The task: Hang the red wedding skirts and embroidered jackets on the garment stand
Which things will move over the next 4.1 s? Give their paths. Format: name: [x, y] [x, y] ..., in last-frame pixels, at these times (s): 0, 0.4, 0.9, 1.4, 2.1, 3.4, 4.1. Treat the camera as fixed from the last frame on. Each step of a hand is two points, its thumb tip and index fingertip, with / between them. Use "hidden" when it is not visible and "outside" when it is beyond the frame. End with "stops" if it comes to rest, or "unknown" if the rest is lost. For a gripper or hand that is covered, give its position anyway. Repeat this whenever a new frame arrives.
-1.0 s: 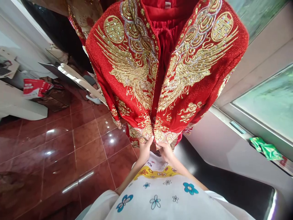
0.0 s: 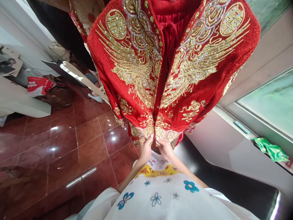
left hand: [153, 134]/[152, 133] [153, 134]/[150, 130] [152, 135]/[148, 128] unknown
right hand: [157, 139]/[158, 135] [156, 138]/[157, 135] [157, 138]/[158, 134] [157, 138]/[157, 134] [155, 137]/[154, 137] [160, 133]/[159, 131] [161, 130]/[160, 123]

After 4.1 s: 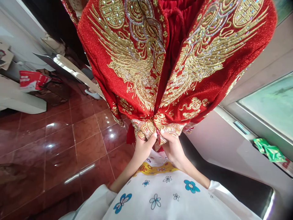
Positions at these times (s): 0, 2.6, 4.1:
left hand: [156, 133]/[155, 129] [146, 130]/[149, 141] [153, 128]/[149, 124]

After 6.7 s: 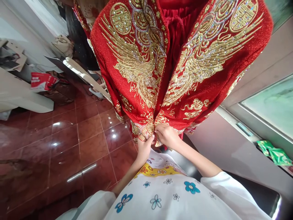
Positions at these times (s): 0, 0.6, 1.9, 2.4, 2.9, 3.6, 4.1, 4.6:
right hand: [157, 130]/[156, 134] [156, 133]/[155, 135] [158, 136]/[153, 136] [163, 144]/[163, 150] [157, 136]/[156, 134] [160, 137]/[162, 132] unknown

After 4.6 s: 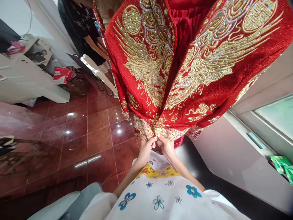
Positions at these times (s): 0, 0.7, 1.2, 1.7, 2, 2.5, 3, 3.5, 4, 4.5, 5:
left hand: [156, 138]/[153, 142] [157, 135]/[153, 129] [157, 132]/[153, 130] [165, 135]/[163, 135] [163, 134]/[162, 134] [164, 136]/[162, 137] [147, 127]/[150, 129] [155, 131]/[155, 131] [156, 132]/[157, 131] [157, 131]/[156, 129] [158, 132]/[155, 128]

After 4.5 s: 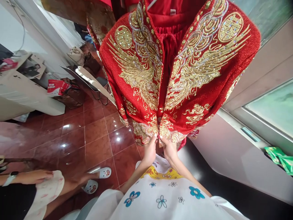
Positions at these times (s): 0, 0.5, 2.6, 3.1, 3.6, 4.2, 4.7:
left hand: [156, 134]/[155, 133] [157, 135]/[153, 131] [151, 134]/[154, 132] [152, 135]/[151, 133] [155, 138]/[153, 135] [160, 143]/[155, 140] [106, 30]/[108, 25]
right hand: [161, 136]/[166, 130] [161, 134]/[167, 129] [156, 135]/[156, 136] [154, 138]/[154, 140] [172, 84]/[170, 88] unknown

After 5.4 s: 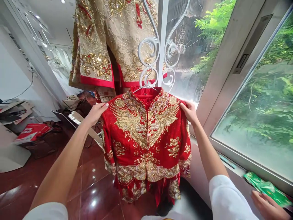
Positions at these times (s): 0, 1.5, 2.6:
left hand: [109, 104]/[111, 106] [116, 105]/[113, 108] [143, 119]/[147, 116]
right hand: [181, 102]/[179, 102] [167, 99]/[173, 103] [145, 131]/[145, 133]

